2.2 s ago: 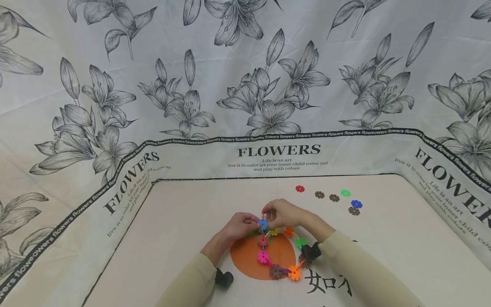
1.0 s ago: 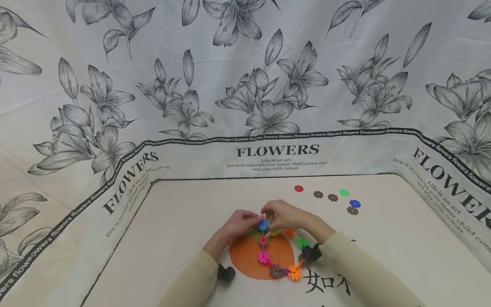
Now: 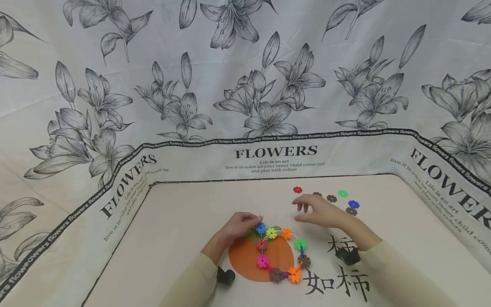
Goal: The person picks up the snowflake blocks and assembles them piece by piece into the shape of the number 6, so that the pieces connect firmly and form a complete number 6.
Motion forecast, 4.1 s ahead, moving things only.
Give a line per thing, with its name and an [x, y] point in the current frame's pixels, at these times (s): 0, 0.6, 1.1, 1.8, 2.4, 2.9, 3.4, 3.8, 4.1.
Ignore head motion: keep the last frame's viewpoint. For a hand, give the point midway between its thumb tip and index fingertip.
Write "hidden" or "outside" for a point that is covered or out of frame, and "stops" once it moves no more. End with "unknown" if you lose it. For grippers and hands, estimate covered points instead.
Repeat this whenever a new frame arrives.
brown snowflake block: [351, 211] [351, 211] [350, 211] [349, 213] [311, 206] [283, 207] [262, 208] [259, 210] [258, 211]
right hand: [301, 211] [354, 205] [358, 210] [355, 209] [319, 203] [292, 206] [271, 207] [267, 208] [267, 209]

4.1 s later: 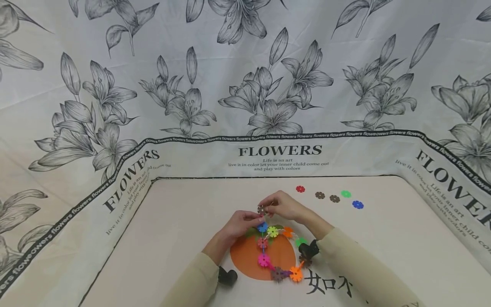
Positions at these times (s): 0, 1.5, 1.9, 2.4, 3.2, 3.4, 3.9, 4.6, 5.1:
dark blue snowflake block: [357, 205] [357, 205] [357, 205] [357, 205] [359, 204] [352, 206] [326, 204] [290, 205] [276, 206]
right hand: [270, 207] [284, 210] [331, 201] [366, 199] [365, 204] [359, 206] [332, 206] [299, 206] [285, 207]

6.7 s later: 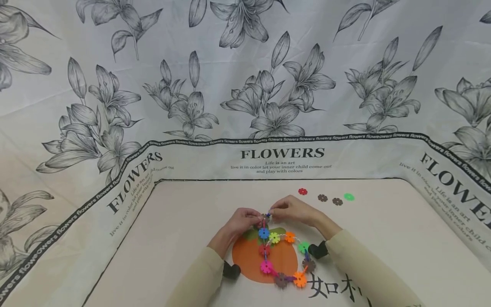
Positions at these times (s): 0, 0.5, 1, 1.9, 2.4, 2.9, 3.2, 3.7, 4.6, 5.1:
brown snowflake block: [338, 201] [338, 201] [338, 201] [338, 201] [337, 201] [336, 203] [336, 204] [330, 205] [288, 209] [278, 209]
right hand: [277, 213] [276, 214] [281, 208] [335, 202] [345, 200] [346, 202] [345, 203] [338, 204] [296, 208] [287, 206]

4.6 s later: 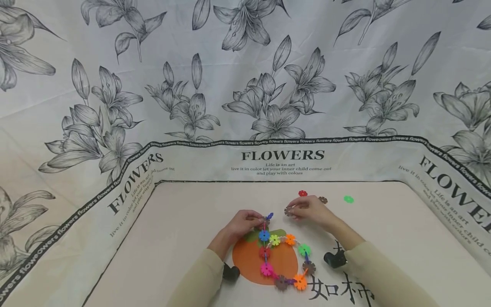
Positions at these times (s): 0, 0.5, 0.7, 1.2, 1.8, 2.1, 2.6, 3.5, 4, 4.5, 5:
brown snowflake block: [288, 211] [279, 210] [277, 209] [276, 210] [274, 213] stops
brown snowflake block: [323, 200] [323, 200] [323, 200] [323, 200] [323, 200] [323, 200] [323, 200] [323, 200] [322, 199] [325, 204] [310, 209]
right hand: [296, 209] [288, 208] [286, 208] [285, 208] [283, 211] [282, 212] [292, 206] [331, 200] [329, 200] [332, 204] [316, 211]

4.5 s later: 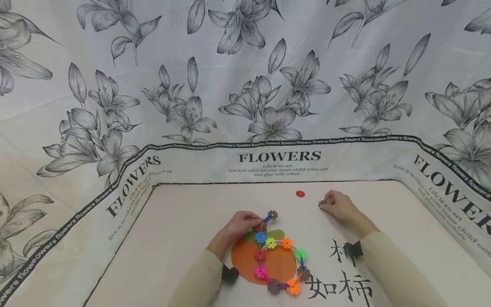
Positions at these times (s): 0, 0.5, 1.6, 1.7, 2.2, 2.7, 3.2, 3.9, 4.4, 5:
brown snowflake block: [321, 204] [307, 209] [280, 216] [279, 216] [279, 217] [278, 218] [277, 220] [278, 219] [278, 219] [282, 217]
left hand: [269, 220] [269, 220] [268, 221] [269, 221] [268, 222] [271, 218] [275, 217] [275, 218] [275, 218] [280, 215]
right hand: [329, 204] [314, 211] [290, 219] [290, 219] [289, 219] [287, 221] [286, 222] [294, 216] [309, 196] [310, 199]

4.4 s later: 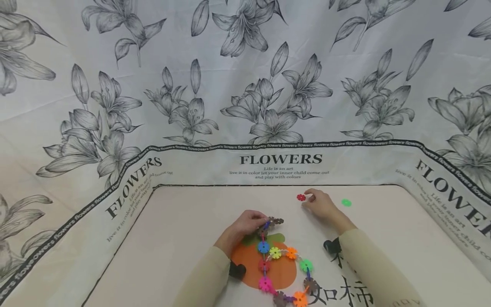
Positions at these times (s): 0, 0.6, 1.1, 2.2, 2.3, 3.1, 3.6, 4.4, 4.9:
red snowflake block: [301, 197] [303, 201] [306, 210] [293, 220] stops
right hand: [311, 199] [311, 202] [312, 214] [300, 222] [300, 222] [299, 220] [328, 210] [357, 201] [356, 202]

